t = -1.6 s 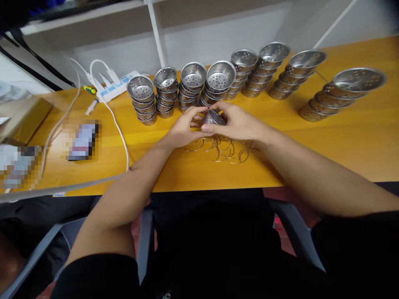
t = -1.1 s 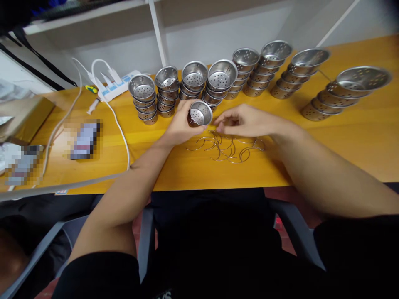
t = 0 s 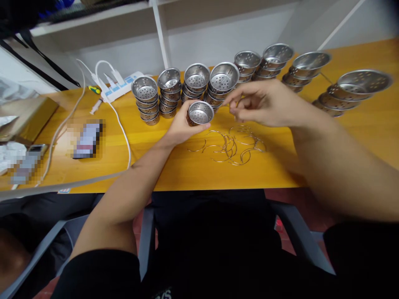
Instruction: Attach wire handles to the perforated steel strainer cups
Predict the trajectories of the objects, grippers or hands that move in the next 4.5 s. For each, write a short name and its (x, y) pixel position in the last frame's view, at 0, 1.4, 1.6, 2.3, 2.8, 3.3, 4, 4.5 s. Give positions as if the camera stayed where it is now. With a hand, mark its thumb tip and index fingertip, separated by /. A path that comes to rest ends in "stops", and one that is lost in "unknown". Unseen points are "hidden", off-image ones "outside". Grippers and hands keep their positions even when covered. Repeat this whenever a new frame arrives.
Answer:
perforated steel strainer cup: (200, 115) (202, 117) (202, 118) (200, 118) (200, 115) (199, 114) (206, 121) (235, 113)
curved wire handle: (221, 105) (209, 111) (206, 112) (202, 119) (204, 113) (202, 114) hidden hidden
left hand: (210, 126)/(201, 103) (216, 130)/(204, 102) (216, 130)/(204, 104) (211, 128)/(203, 107) (210, 126)/(201, 104) (208, 126)/(199, 101) (217, 139)/(209, 107) (210, 136)/(210, 114)
right hand: (223, 119)/(223, 112) (204, 111)/(204, 111) (202, 111)/(202, 109) (202, 123)/(211, 117) (204, 115)/(207, 113) (210, 124)/(204, 121) (215, 135)/(216, 135) (243, 119)/(244, 115)

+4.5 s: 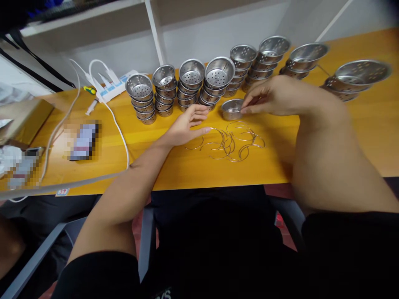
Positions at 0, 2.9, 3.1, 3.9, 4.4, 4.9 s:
perforated steel strainer cup: (233, 110) (228, 101) stops
perforated steel strainer cup: (346, 86) (250, 120) (252, 119) (197, 119) stops
perforated steel strainer cup: (361, 73) (252, 110) (253, 107) (219, 122) (261, 106) (263, 107)
left hand: (208, 134)/(207, 112) (201, 126)/(200, 119) (202, 127)/(200, 118) (211, 135)/(201, 109) (207, 131)/(201, 106) (208, 131)/(200, 107)
right hand: (241, 116)/(242, 111) (243, 118)/(232, 110) (238, 118)/(231, 109) (211, 135)/(204, 119) (250, 116)/(246, 101) (253, 110)/(251, 97)

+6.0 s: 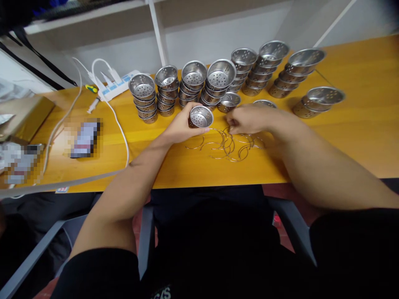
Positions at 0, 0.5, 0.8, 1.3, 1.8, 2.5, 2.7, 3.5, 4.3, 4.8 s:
curved wire handle: hidden hidden hidden (228, 126) (224, 122) (214, 103) (210, 107) (207, 104) (209, 110) (208, 109)
right hand: (232, 131)/(232, 129) (240, 131)/(236, 129) unknown

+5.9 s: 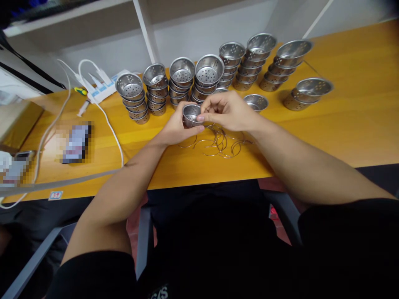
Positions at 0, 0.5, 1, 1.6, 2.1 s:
perforated steel strainer cup: (193, 115) (189, 113) (195, 116) (232, 84) (226, 88)
left hand: (204, 131)/(196, 107) (200, 126)/(191, 102) (205, 134)/(197, 103) (200, 131)/(198, 111) (202, 132)/(199, 117)
right hand: (194, 125)/(202, 117) (197, 119)/(199, 116) (204, 130)/(200, 123) (237, 99)/(240, 89) (230, 98)/(229, 96)

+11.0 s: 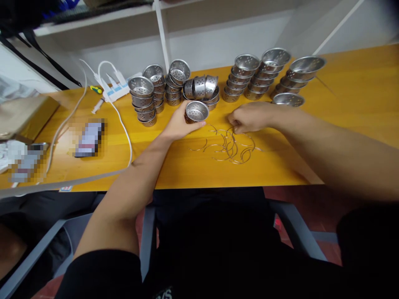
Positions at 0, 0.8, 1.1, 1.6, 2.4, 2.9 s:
curved wire handle: (229, 130) (214, 99) (210, 97) (210, 95) (206, 99) (206, 102)
left hand: (203, 124)/(198, 106) (208, 122)/(196, 104) (205, 122)/(197, 100) (208, 124)/(196, 102) (212, 123)/(197, 97) (213, 125)/(200, 97)
right hand: (237, 130)/(239, 128) (215, 104)/(218, 100) (204, 94)/(210, 96) (207, 94)/(210, 96) (204, 98)/(204, 100) (199, 103)/(206, 104)

